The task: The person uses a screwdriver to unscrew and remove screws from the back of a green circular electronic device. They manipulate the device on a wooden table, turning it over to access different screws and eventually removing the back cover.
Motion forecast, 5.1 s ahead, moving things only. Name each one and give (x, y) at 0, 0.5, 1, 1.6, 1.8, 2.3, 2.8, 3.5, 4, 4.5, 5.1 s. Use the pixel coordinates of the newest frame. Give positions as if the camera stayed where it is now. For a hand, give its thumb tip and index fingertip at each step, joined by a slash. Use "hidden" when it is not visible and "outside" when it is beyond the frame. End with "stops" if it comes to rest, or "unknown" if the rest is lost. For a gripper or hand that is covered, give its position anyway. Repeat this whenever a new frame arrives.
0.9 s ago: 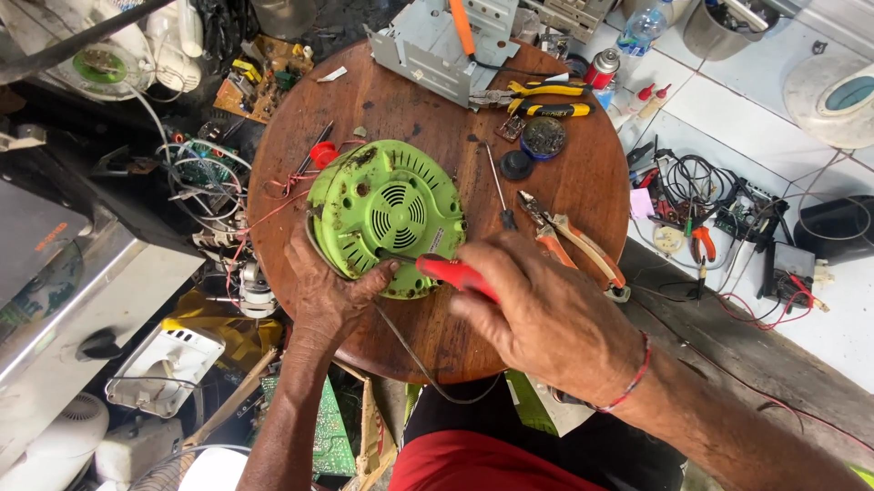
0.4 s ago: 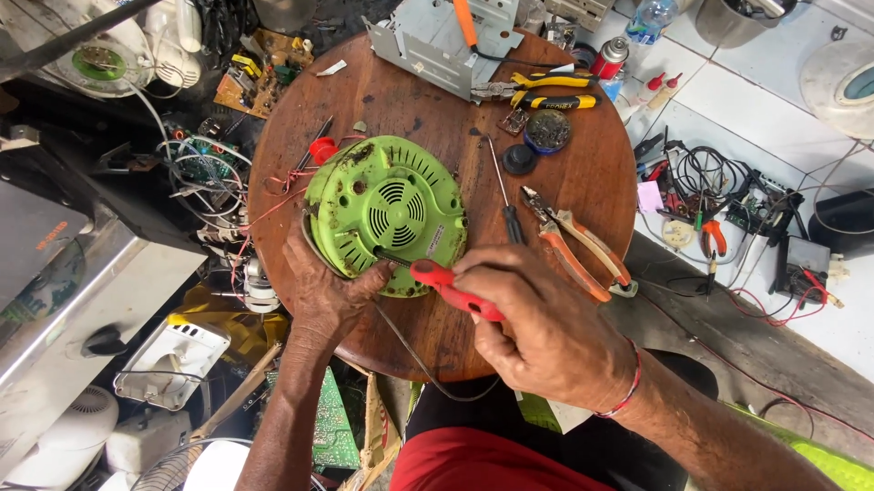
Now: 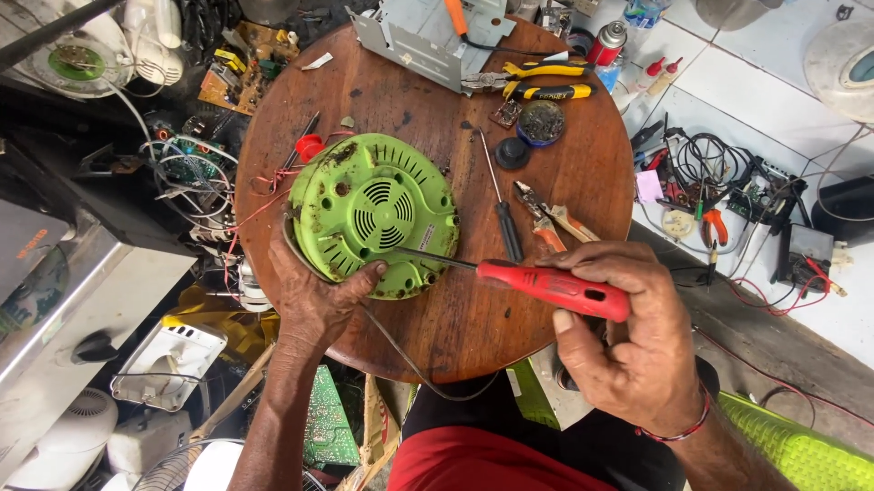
green blender motor base: (363, 218) (369, 216) (369, 216) (366, 216) (362, 213) (374, 133) (403, 138) (342, 86) (322, 98) (339, 104) (369, 129)
red-handled screwdriver: (519, 278) (549, 235) (464, 202) (457, 185) (496, 190) (537, 232) (510, 247) (532, 219) (511, 161) (474, 196) (479, 270)
left hand: (376, 268)/(298, 204) (364, 258)/(300, 187) (364, 259)/(298, 188) (365, 259)/(298, 189) (351, 249)/(276, 201) (364, 188)/(395, 158) (400, 186)/(458, 166) (369, 151)/(323, 79) (362, 169)/(300, 107) (368, 176)/(331, 117) (407, 192)/(407, 148)
right hand: (564, 310)/(588, 275) (590, 269)/(626, 237) (479, 229)/(490, 192) (458, 223)/(471, 171) (529, 203)/(535, 181) (583, 256)/(582, 256) (525, 272)/(539, 265) (555, 263)/(567, 227) (477, 205)/(496, 175) (464, 244)/(482, 214) (491, 310)/(506, 275)

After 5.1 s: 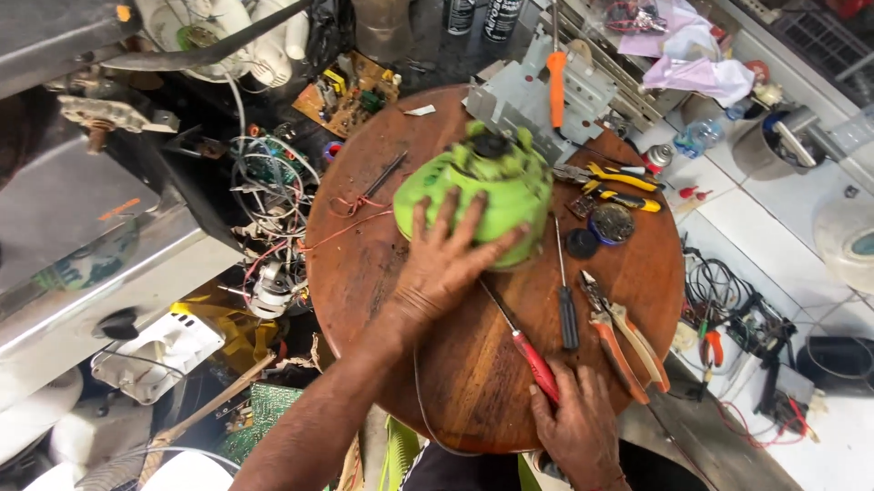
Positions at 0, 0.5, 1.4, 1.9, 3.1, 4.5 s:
green blender motor base: (478, 195) (335, 208) (402, 281) (389, 292) (423, 266) (420, 282)
green round vented cover: hidden (358, 213) (424, 284) (398, 303) (423, 278) (566, 260)
red-handled screwdriver: (523, 345) (502, 306) (525, 349) stops
left hand: (486, 257)/(520, 227) (332, 223)/(256, 189) (349, 313)/(340, 257) (309, 309)/(320, 252) (312, 256)/(341, 234) (353, 268)/(356, 234)
right hand: (532, 390)/(552, 359) (510, 303)/(510, 293) (412, 384)/(434, 305) (398, 387)/(396, 347) (467, 338)/(520, 279) (636, 298)/(646, 276)

